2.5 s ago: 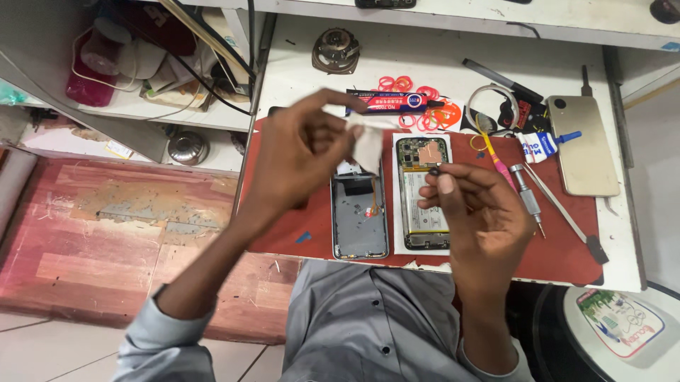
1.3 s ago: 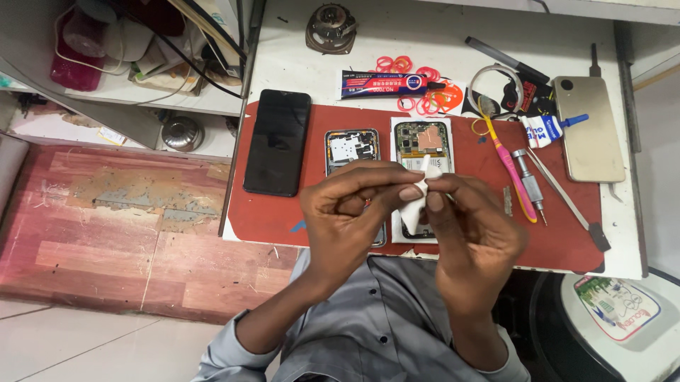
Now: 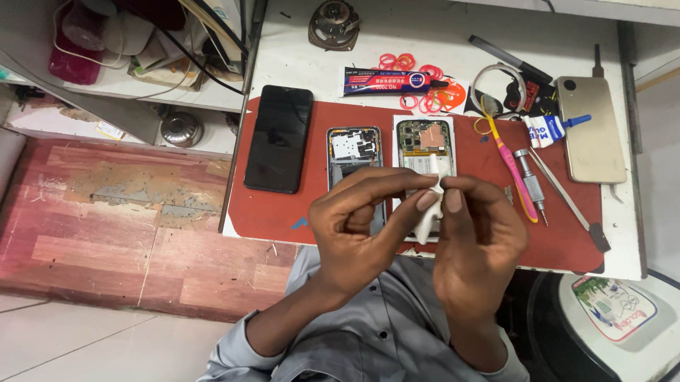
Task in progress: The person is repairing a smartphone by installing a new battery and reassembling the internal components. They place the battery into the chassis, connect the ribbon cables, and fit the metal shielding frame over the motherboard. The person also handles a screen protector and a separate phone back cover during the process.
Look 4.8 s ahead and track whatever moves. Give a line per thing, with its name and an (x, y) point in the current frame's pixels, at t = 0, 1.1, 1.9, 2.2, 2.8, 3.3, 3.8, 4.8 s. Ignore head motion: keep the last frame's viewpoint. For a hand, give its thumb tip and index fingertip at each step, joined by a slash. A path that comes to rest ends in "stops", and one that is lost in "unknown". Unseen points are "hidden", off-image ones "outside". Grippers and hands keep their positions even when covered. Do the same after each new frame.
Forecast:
white tissue: (429, 210) (422, 198) (428, 207) (426, 208) (425, 203) (425, 205) (422, 216) (418, 225)
right hand: (453, 195)/(451, 186) (446, 204)/(448, 194) (448, 211)/(452, 201) (448, 211)/(453, 199) (444, 203)/(445, 189) (451, 205)/(448, 193) (464, 202)/(455, 187) (462, 203)/(447, 189)

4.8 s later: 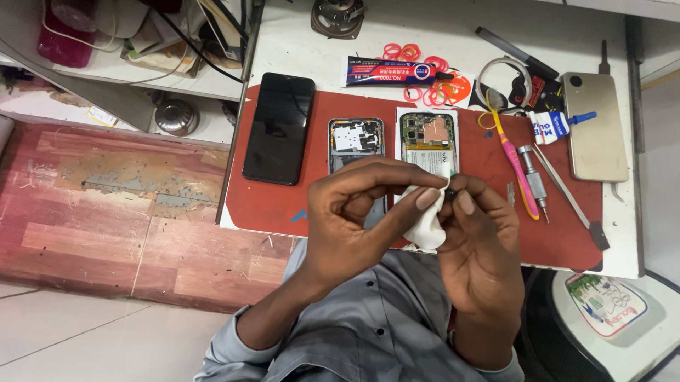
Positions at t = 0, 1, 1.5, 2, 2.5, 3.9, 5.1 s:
white tissue: (426, 223) (387, 178) (316, 36) stops
tiny black camera module: (449, 195) (471, 181) (444, 114) (423, 114) (426, 115) (431, 114) (434, 111)
left hand: (426, 200)/(431, 179) (388, 153)/(394, 139) (332, 48)/(321, 16) (385, 206)/(390, 187) (421, 261)/(431, 241) (425, 257)/(437, 239) (421, 260)/(438, 242)
right hand: (469, 200)/(453, 185) (483, 188)/(481, 172) (451, 120)/(456, 106) (427, 126)/(429, 114) (442, 122)/(432, 111) (452, 130)/(438, 118) (467, 123)/(442, 108)

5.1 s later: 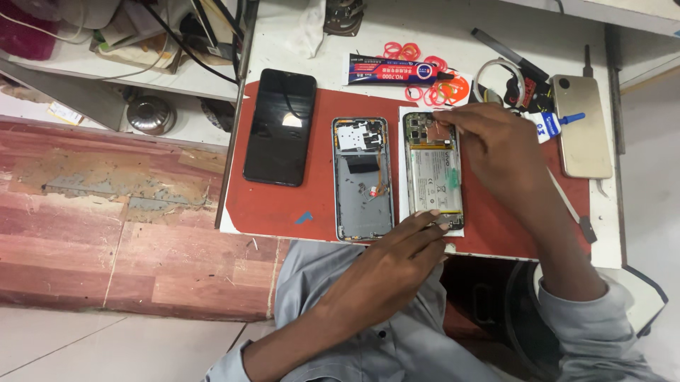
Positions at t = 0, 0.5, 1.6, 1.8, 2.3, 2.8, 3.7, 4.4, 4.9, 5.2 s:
tiny black camera module: (430, 118) (429, 119) (443, 201) (439, 204) (441, 204) (470, 151) (428, 118) stops
left hand: (422, 266)/(439, 248) (426, 267)/(439, 249) (431, 206)/(439, 176) (423, 211)/(432, 189) (418, 209)/(431, 194) (421, 213)/(425, 187) (446, 264)/(451, 244) (439, 262)/(449, 244) stops
right hand: (462, 130)/(439, 115) (430, 132)/(438, 116) (453, 212)/(459, 166) (450, 215)/(453, 172) (450, 216)/(445, 197) (469, 162)/(475, 148) (433, 134)/(438, 118) (436, 129)/(435, 119) (460, 136)/(436, 126) (454, 126)/(444, 114)

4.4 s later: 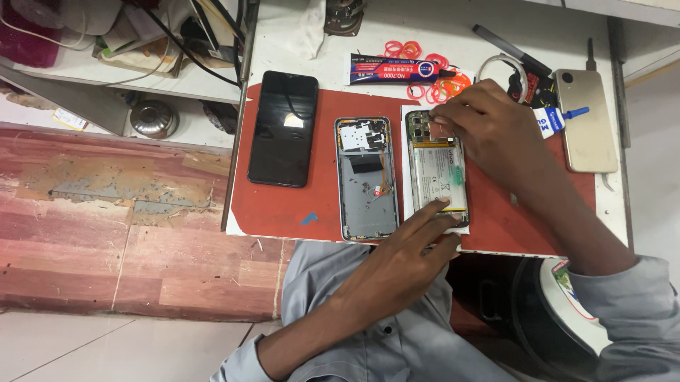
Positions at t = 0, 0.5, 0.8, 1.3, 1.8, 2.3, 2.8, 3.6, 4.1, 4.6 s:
right hand: (438, 125)/(437, 115) (463, 132)/(438, 122) (457, 122)/(447, 110) (449, 142)/(437, 118) (457, 127)/(445, 112) (448, 142)/(436, 126) (448, 147)/(440, 123) (455, 154)/(436, 127) (451, 144)/(435, 128) (460, 134)/(441, 118)

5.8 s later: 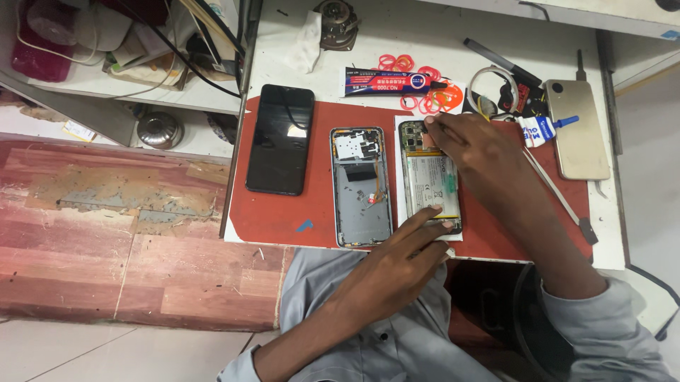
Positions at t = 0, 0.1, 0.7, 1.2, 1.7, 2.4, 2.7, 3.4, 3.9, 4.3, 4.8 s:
light blue phone mid-frame: (360, 187) (360, 187) (360, 187) (360, 187) (360, 187) (360, 187) (362, 185) (340, 171) (387, 173) (425, 194) (485, 170)
left hand: (431, 264)/(441, 248) (431, 264)/(442, 248) (431, 262)/(442, 248) (430, 261)/(440, 247) (411, 245)/(407, 225) (391, 244)/(381, 210) (398, 246)/(376, 206) (351, 223)/(324, 169) (351, 247)/(343, 161) (412, 282)/(410, 187) (398, 226)/(399, 193)
right hand: (453, 151)/(434, 125) (452, 139)/(436, 118) (449, 138)/(433, 124) (455, 154)/(428, 134) (450, 139)/(439, 123) (454, 128)/(455, 111) (455, 127)/(456, 111) (455, 126)/(457, 112) (430, 203)/(441, 147) (422, 262)/(444, 189) (435, 208)/(477, 163)

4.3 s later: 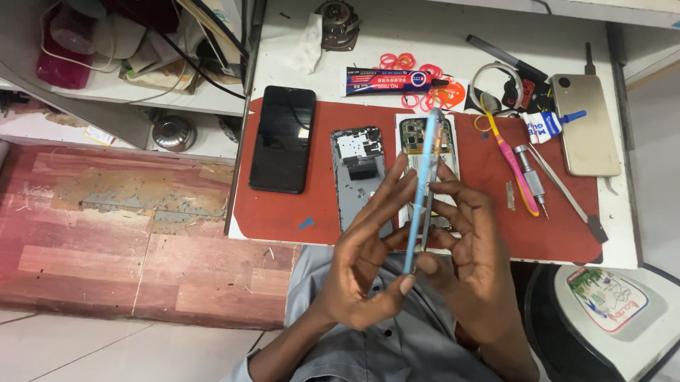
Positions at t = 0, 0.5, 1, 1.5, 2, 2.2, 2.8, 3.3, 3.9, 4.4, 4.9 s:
light blue phone mid-frame: (424, 191) (486, 166) (432, 165) (446, 163) (438, 167) (441, 166) (444, 164) (441, 162) stops
left hand: (411, 278)/(408, 185) (398, 224)/(398, 191) (346, 181)/(344, 177) (421, 184)/(395, 131) (422, 190)/(416, 168) (425, 190)/(419, 166) (433, 191)/(426, 173) (432, 188)/(425, 163) (425, 184)/(420, 166) stops
right hand: (420, 258)/(444, 186) (435, 205)/(476, 159) (395, 191)/(433, 142) (414, 186)/(450, 135) (413, 196)/(435, 139) (414, 197)/(435, 139) (416, 191)/(438, 143) (417, 188)/(436, 138) (413, 193)/(430, 140) (418, 197)/(423, 143) (420, 198)/(423, 144)

